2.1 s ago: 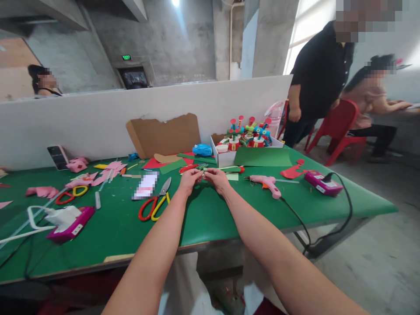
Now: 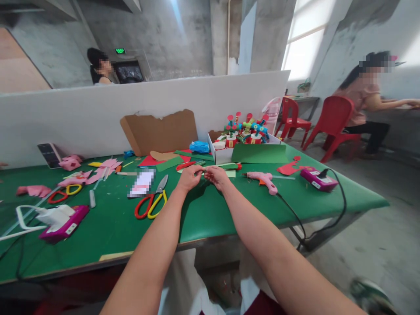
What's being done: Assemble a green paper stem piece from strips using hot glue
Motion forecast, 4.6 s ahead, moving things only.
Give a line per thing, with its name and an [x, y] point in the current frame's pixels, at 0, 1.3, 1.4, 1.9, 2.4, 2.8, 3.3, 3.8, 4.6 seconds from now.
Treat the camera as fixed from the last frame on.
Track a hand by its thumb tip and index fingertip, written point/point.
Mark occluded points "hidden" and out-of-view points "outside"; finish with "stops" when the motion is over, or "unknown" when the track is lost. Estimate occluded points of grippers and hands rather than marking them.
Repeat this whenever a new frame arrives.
left hand: [204, 173]/[205, 171] [202, 166]/[196, 169] [203, 166]/[196, 169] [201, 166]/[197, 168] [203, 168]/[197, 169] [201, 166]/[197, 169] [203, 169]/[201, 166] [201, 169]/[204, 169] [200, 166]/[200, 164]

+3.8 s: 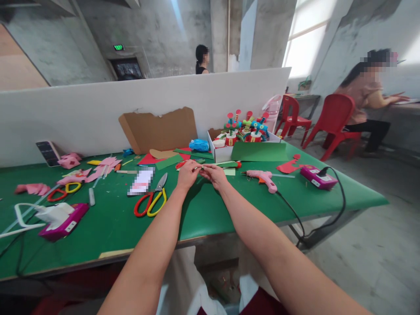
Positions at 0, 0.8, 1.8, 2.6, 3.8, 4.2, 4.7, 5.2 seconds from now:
pink hot glue gun: [263, 177] [263, 177] [263, 177] [263, 178] [221, 163] [216, 163] stops
right hand: [200, 166]/[204, 165] [197, 166]/[201, 164] [199, 164]/[204, 166] [265, 182]/[271, 182] [218, 170]/[219, 172] [214, 172]/[218, 173] stops

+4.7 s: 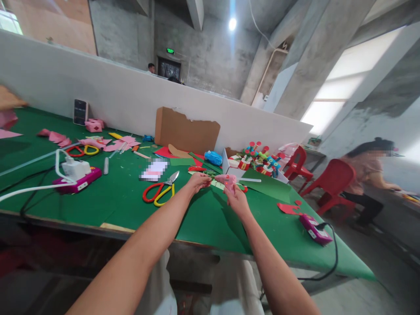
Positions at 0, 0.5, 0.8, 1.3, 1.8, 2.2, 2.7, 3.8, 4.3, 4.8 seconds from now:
pink hot glue gun: [228, 181] [228, 181] [227, 181] [233, 181] [256, 201] [256, 207] stops
right hand: [222, 187]/[226, 190] [223, 188]/[225, 190] [223, 188]/[224, 188] [228, 185]/[230, 185] [253, 204]/[256, 213] [255, 201]/[262, 210] [208, 182]/[212, 177] [211, 182]/[214, 181] stops

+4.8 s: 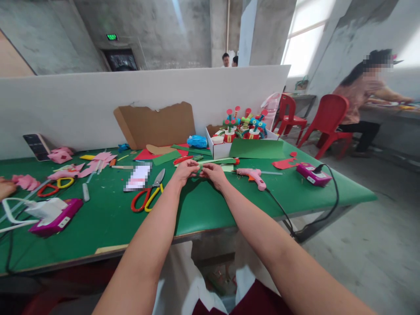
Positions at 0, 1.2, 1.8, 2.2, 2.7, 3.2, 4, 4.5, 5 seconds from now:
small green paper stem piece: [199, 167] [198, 164] [199, 164] [201, 166] [207, 165] [210, 166] [203, 166] stops
left hand: [202, 168]/[197, 165] [195, 152]/[201, 163] [194, 152]/[202, 165] [202, 156]/[205, 167] [209, 166]/[208, 171] [213, 169]/[213, 167] [208, 164]/[204, 167] [207, 162]/[205, 165] [206, 163]/[202, 164]
right hand: [199, 168]/[201, 167] [199, 167]/[202, 165] [201, 167]/[202, 165] [203, 165]/[203, 165] [208, 161]/[209, 163] [210, 161]/[213, 162] [200, 166]/[206, 165] stops

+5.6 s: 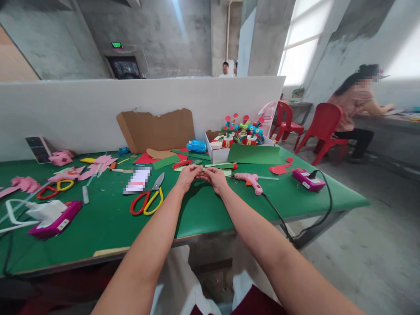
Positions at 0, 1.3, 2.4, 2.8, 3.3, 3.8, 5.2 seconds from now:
pink hot glue gun: [249, 179] [249, 179] [249, 179] [250, 180] [252, 180] [249, 168] [218, 168]
right hand: [200, 168]/[205, 169] [199, 172]/[202, 174] [200, 173]/[204, 170] [230, 175]/[231, 176] [252, 183]/[258, 191] [248, 166]/[245, 173] [213, 173]/[215, 176]

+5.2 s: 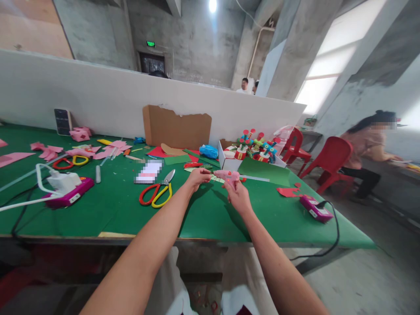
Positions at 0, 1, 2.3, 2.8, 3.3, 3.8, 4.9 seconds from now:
pink hot glue gun: [230, 178] [230, 178] [230, 178] [235, 178] [242, 184] [266, 192] [267, 199]
right hand: [225, 181]/[225, 184] [225, 183]/[225, 179] [225, 183]/[227, 177] [229, 179]/[228, 183] [235, 188]/[237, 190] [262, 196]/[268, 206] [210, 177]/[213, 174]

